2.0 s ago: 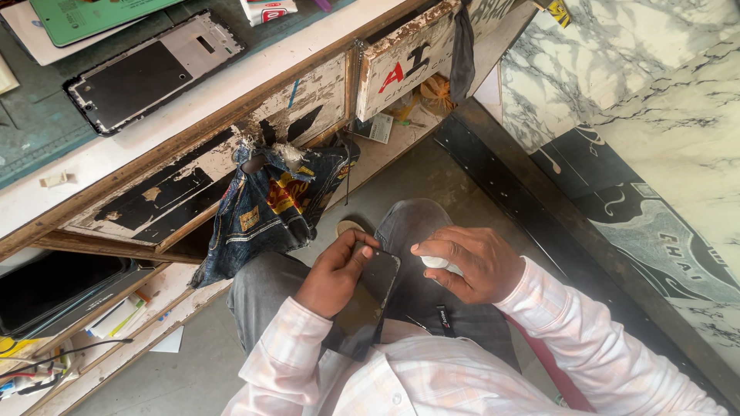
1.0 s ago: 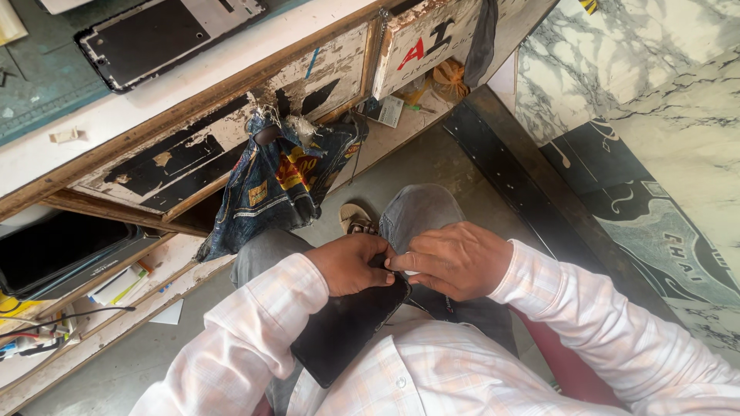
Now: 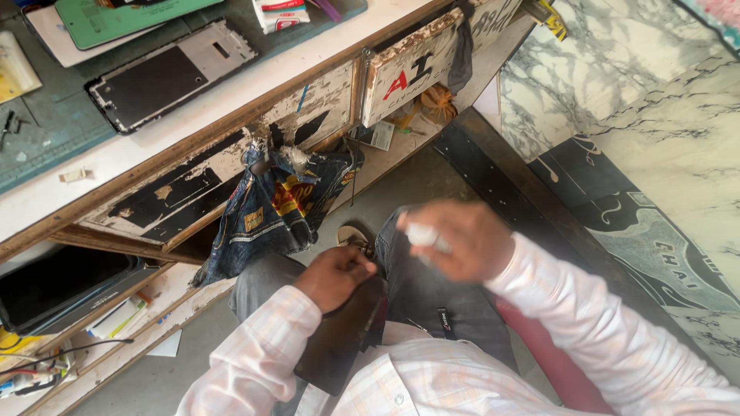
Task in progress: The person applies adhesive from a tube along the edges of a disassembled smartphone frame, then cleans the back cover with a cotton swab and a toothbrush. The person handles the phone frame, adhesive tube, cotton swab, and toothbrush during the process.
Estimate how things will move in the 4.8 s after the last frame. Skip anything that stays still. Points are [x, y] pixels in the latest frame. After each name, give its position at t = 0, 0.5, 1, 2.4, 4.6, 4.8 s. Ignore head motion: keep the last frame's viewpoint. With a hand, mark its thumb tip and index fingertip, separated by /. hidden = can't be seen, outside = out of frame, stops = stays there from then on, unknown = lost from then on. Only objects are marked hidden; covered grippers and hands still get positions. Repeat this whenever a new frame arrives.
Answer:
black phone screen panel: [341, 333] [333, 315] [355, 296] [387, 257] [359, 267] [362, 262]
purple toothbrush: [325, 8] [325, 8] [325, 8] [325, 8] hidden [386, 73]
left hand: [373, 270]/[365, 275] [345, 245]/[342, 258] [344, 228]/[351, 237] [361, 230]/[361, 221] [332, 243]/[331, 228] [343, 247]/[336, 220]

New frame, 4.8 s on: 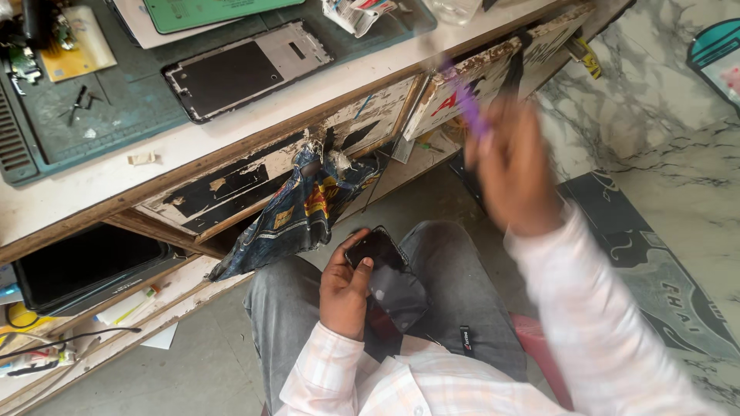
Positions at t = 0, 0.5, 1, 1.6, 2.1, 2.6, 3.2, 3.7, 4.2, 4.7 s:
purple toothbrush: [467, 102] [406, 247] [405, 253] [400, 251] [400, 248] [390, 264] [396, 246] [388, 259] [381, 271] [387, 254]
right hand: [484, 131]/[489, 115] [427, 274]/[409, 248] [432, 282]/[408, 255] [426, 279]/[402, 252] [424, 279]/[400, 252] [423, 279]/[398, 254] [419, 275]/[397, 250] [421, 278]/[395, 252] stops

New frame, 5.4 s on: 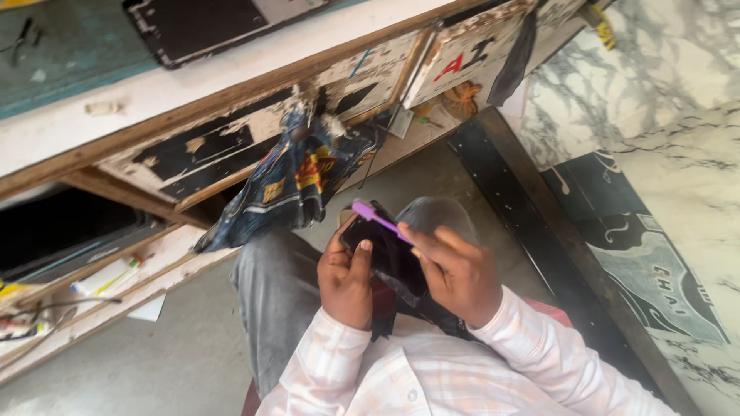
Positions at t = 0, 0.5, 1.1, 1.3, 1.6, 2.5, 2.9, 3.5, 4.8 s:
black phone screen panel: [388, 252] [389, 254] [388, 254] [390, 254] [388, 253] [392, 259] [380, 251] [368, 267] [385, 270]
purple toothbrush: [394, 229] [388, 236] [389, 230] [388, 230] [386, 234] [425, 224] [425, 246] [456, 224] [445, 223]
left hand: [369, 242]/[364, 218] [367, 244]/[364, 216] [368, 243]/[364, 219] [367, 243]/[363, 218] [366, 243]/[362, 217] [365, 242]/[364, 226] [367, 246]/[355, 206] [305, 245]/[361, 197] [375, 298]/[401, 221]
right hand: [417, 262]/[395, 233] [417, 263]/[393, 236] [414, 259]/[392, 231] [415, 259]/[393, 230] [416, 259]/[393, 231] [416, 257]/[416, 244] [398, 274]/[405, 261] [439, 249]/[416, 251] [423, 256]/[412, 250]

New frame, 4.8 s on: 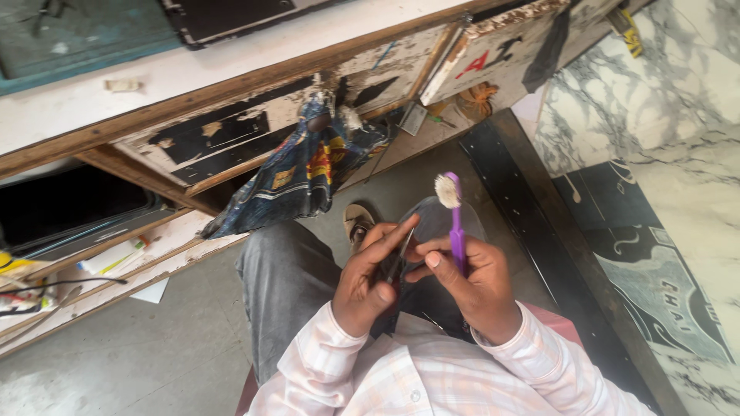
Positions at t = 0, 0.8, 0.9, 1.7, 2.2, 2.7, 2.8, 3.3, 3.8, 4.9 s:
black phone screen panel: [393, 268] [375, 264] stops
left hand: [384, 296]/[413, 220] [432, 307]/[414, 223] [430, 305]/[415, 223] [430, 307]/[421, 228] [427, 311]/[423, 233] [427, 312]/[423, 234] [426, 311]/[423, 234] [427, 311]/[421, 234] [425, 309]/[416, 231] [426, 309]/[412, 228]
right hand: [432, 258]/[420, 251] [434, 259]/[428, 258] [435, 258]/[429, 258] [435, 265]/[433, 263] [435, 266]/[434, 264] [436, 267]/[434, 267] [437, 266]/[434, 265] [436, 268]/[434, 264] [433, 273]/[431, 265] [434, 275]/[430, 266]

